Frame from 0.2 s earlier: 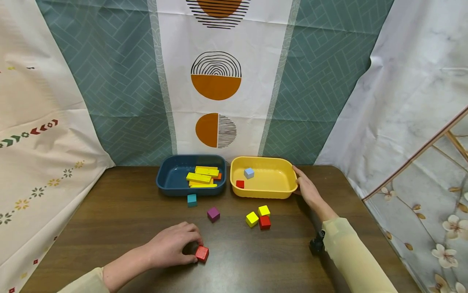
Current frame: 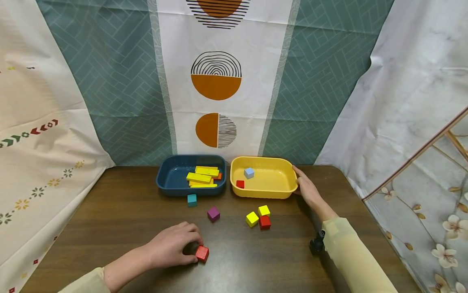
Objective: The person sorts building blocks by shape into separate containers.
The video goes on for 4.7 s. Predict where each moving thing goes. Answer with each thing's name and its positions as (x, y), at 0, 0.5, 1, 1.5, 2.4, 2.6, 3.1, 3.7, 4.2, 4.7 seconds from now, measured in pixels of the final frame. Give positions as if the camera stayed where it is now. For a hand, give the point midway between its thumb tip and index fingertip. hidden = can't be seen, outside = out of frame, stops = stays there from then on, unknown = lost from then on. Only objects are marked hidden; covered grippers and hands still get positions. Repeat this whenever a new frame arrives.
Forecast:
red cube: (202, 254) (202, 254) (206, 238) (216, 214) (236, 186) (239, 179) (243, 169) (251, 174) (252, 176) (255, 181)
left hand: (198, 256) (198, 255) (200, 239) (211, 215) (231, 188) (234, 182) (238, 171) (247, 175) stops

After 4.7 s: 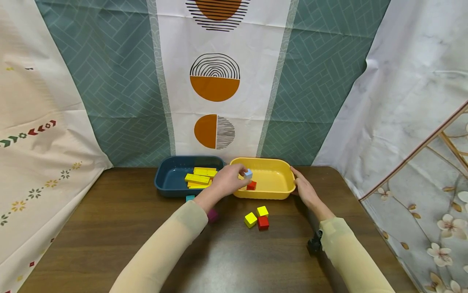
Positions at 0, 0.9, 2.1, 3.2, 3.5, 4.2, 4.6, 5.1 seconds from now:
left hand: (247, 178) (246, 176) (253, 194) (249, 219) (250, 221) (250, 221) (250, 221) (249, 216)

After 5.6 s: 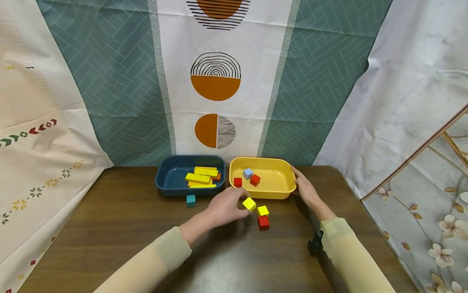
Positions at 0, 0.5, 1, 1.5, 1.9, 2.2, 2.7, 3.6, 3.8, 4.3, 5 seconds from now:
yellow cube: (249, 204) (247, 192) (248, 187) (247, 181) (249, 176) (249, 177) (248, 184) stops
left hand: (248, 207) (247, 194) (246, 188) (245, 182) (247, 178) (248, 179) (245, 177) (242, 177) (238, 177) (229, 181) (214, 193)

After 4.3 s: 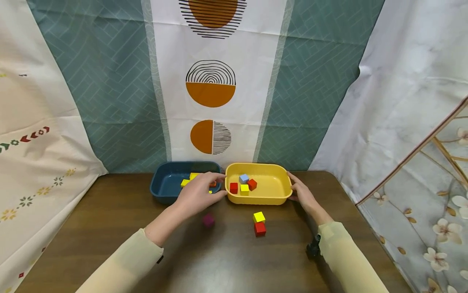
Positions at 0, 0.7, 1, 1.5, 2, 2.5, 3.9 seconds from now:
purple cube: (208, 221) (208, 221) (208, 221) (208, 221) (208, 221) (208, 220) (216, 213)
left hand: (224, 186) (210, 199) (204, 202) (201, 213) (203, 222) (204, 224) (212, 216)

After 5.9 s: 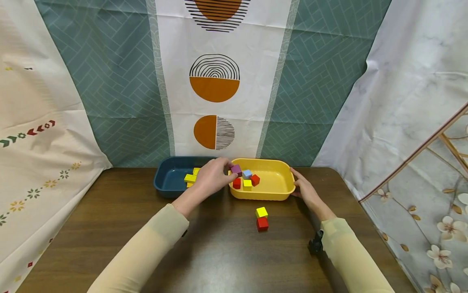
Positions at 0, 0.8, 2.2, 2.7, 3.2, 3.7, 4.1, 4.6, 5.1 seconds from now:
purple cube: (236, 170) (241, 177) (243, 188) stops
left hand: (233, 174) (238, 180) (244, 179) (251, 187) (257, 195) (259, 205) (258, 215) (256, 225) (257, 227)

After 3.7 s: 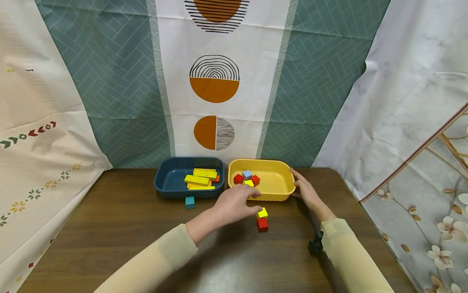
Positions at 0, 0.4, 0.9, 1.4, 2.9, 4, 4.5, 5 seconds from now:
red cube: (263, 225) (263, 225) (263, 225) (263, 224) (259, 217) (256, 190) (256, 181) (250, 174)
left hand: (259, 205) (258, 215) (256, 225) (257, 227) (257, 217) (253, 193) (252, 184) (247, 176)

